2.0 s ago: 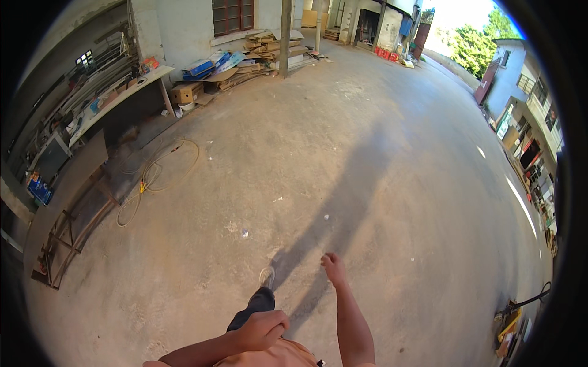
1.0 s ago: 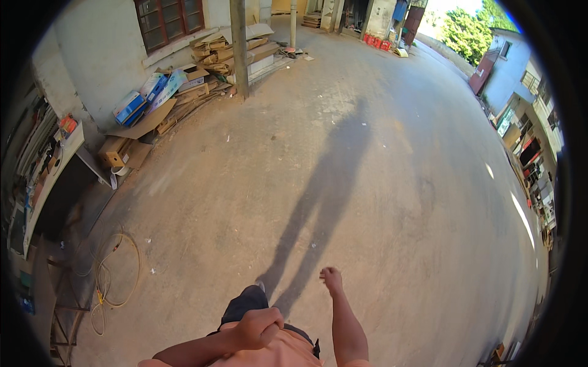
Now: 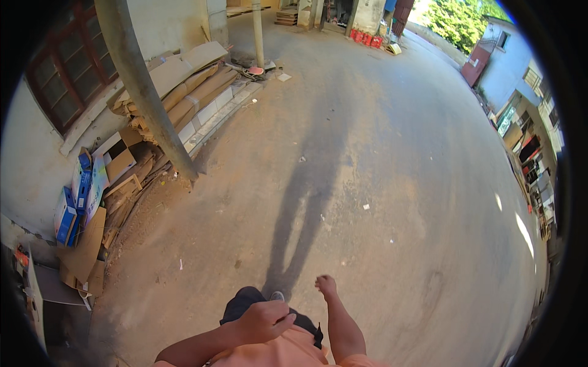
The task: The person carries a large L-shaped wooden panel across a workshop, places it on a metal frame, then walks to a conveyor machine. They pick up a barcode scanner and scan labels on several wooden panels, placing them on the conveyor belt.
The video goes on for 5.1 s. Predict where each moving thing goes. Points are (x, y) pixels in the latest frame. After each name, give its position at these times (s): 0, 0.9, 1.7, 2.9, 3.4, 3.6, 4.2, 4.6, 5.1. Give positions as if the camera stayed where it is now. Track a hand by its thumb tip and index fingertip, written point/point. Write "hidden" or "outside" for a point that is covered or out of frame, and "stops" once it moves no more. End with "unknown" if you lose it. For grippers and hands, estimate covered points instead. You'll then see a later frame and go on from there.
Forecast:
left hand: (293, 317)/(281, 320) (307, 71)/(302, 74) (296, 28)/(292, 30) (270, 14)/(269, 15) (250, 10)/(249, 12) (243, 9)/(242, 10) (228, 4)/(227, 5) (215, 5)/(215, 6) (205, 6)/(204, 7)
right hand: (319, 278)/(317, 278) (332, 173)/(338, 180) (320, 86)/(322, 89) (295, 48)/(298, 50) (251, 19)/(253, 18) (248, 22)/(250, 21) (240, 25)/(241, 26) (218, 17)/(219, 18) (226, 23)/(227, 24)

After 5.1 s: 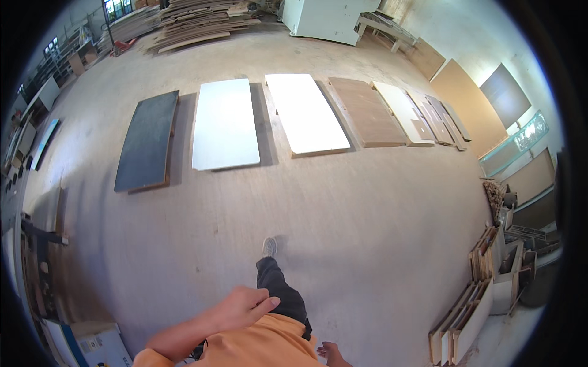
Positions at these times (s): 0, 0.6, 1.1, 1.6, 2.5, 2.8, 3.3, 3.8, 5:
black handheld barcode scanner: hidden hidden hidden hidden outside outside outside (312, 2) outside
left hand: (276, 301)/(260, 310) (268, 89)/(259, 100) (272, 44)/(266, 46) (269, 24)/(265, 26) (265, 3)/(262, 4) (266, 0)/(264, 2) outside outside outside
right hand: (322, 340)/(321, 341) (290, 127)/(294, 128) (320, 158)/(318, 161) (287, 63)/(287, 65) (282, 38)/(281, 40) (277, 23)/(278, 24) (295, 1)/outside (307, 5)/(309, 5) outside

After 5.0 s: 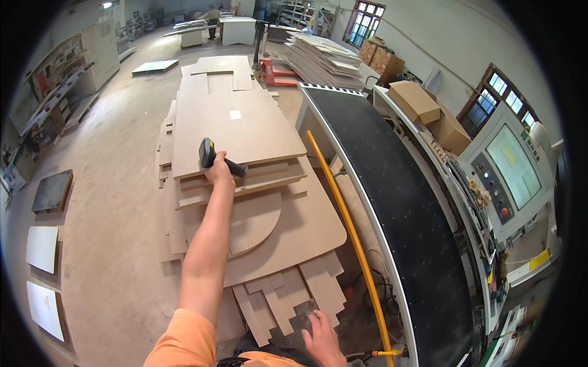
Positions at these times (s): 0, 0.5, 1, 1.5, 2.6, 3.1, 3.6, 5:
black handheld barcode scanner: (213, 158) (170, 275) (128, 318) (312, 247) (444, 299) (442, 296) (407, 264) (436, 266)
large L-shaped wooden panel with label: (235, 124) (220, 201) (221, 258) (380, 314) (444, 303) (442, 301) (435, 297) (460, 298)
left hand: (223, 151)/(222, 156) (180, 273)/(178, 273) (134, 328)/(136, 326) (298, 246)/(297, 245) (428, 304)/(423, 302) (427, 302)/(422, 299) (394, 270)/(387, 262) (428, 269)/(422, 269)
right hand: (305, 330)/(312, 316) (298, 246)/(292, 244) (295, 271)/(285, 252) outside/(388, 361) (403, 348)/(419, 340) (396, 350)/(411, 341) (396, 348)/(413, 339) (431, 336)/(443, 336)

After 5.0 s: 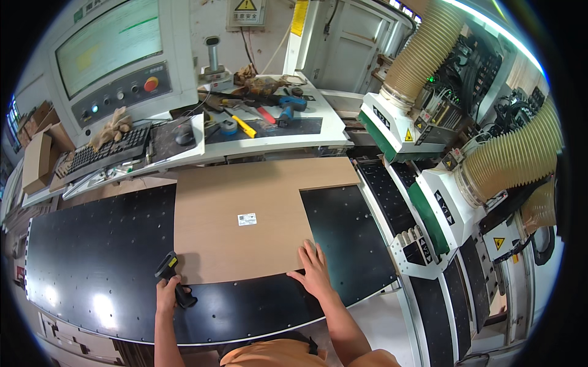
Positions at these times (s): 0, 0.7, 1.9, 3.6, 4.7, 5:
black handheld barcode scanner: (171, 273) (214, 269) (210, 309) outside hidden hidden
large L-shaped wooden panel with label: (246, 218) (274, 211) (334, 218) stops
left hand: (175, 279)/(176, 284) (225, 275)/(225, 282) (225, 315)/(225, 313) outside unknown
right hand: (290, 274)/(301, 251) (334, 259)/(338, 235) (306, 285)/(310, 274) unknown

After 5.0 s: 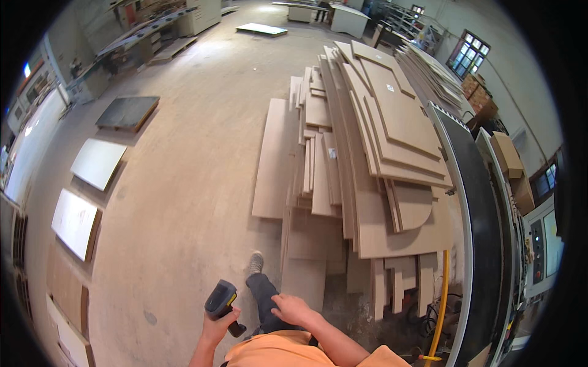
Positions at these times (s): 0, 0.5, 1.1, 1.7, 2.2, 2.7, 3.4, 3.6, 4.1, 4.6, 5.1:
black handheld barcode scanner: (222, 303) (225, 169) (261, 99) (250, 74) (269, 58) (269, 157) (324, 254) (344, 285) outside outside (433, 335)
smaller L-shaped wooden panel with label: (377, 57) (377, 57) (377, 57) (365, 51) (329, 64) (327, 181) (344, 306) (365, 328) outside (435, 361) (463, 318)
left hand: (237, 312)/(235, 308) (237, 178)/(235, 176) (261, 103)/(262, 104) (251, 76)/(252, 77) (265, 61)/(264, 61) (245, 150)/(253, 151) (303, 237)/(309, 231) (323, 279)/(327, 271) outside outside (430, 345)/(429, 340)
right hand: (274, 310)/(275, 299) (274, 178)/(278, 172) (358, 63)/(356, 67) (356, 66)/(356, 69) (330, 83)/(332, 91) (276, 247)/(296, 254) (270, 320)/(285, 329) (299, 350)/(309, 354) outside outside (437, 347)/(437, 341)

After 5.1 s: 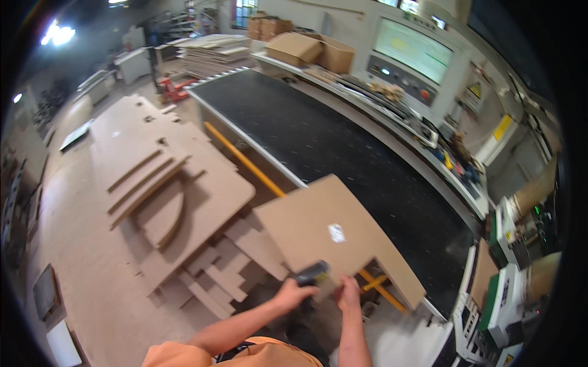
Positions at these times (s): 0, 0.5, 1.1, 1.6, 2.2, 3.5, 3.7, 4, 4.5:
black handheld barcode scanner: (311, 276) (265, 219) (311, 227) (293, 190) (305, 205) (303, 191) (295, 186) (277, 148) (268, 168)
smaller L-shaped wooden panel with label: (326, 232) (335, 186) (323, 145) (307, 126) (307, 131) (302, 128) (297, 131) (292, 124) (282, 131)
yellow air blow gun: (374, 284) (374, 284) (374, 284) (388, 306) (389, 305) (379, 296) (398, 320) (401, 348) (411, 365)
left hand: (316, 289)/(315, 282) (270, 219)/(272, 226) (317, 234)/(314, 239) (298, 195)/(296, 200) (311, 211)/(310, 212) (308, 193)/(306, 197) (301, 186)/(299, 192) (280, 167)/(280, 167) (282, 177)/(280, 181)
right hand: (342, 276)/(338, 270) (381, 282)/(395, 269) (343, 280)/(353, 277) (388, 303)/(384, 302) (394, 309)/(381, 310) (380, 301)/(364, 302) (401, 323)/(388, 321) (398, 353)/(389, 346) outside/(406, 359)

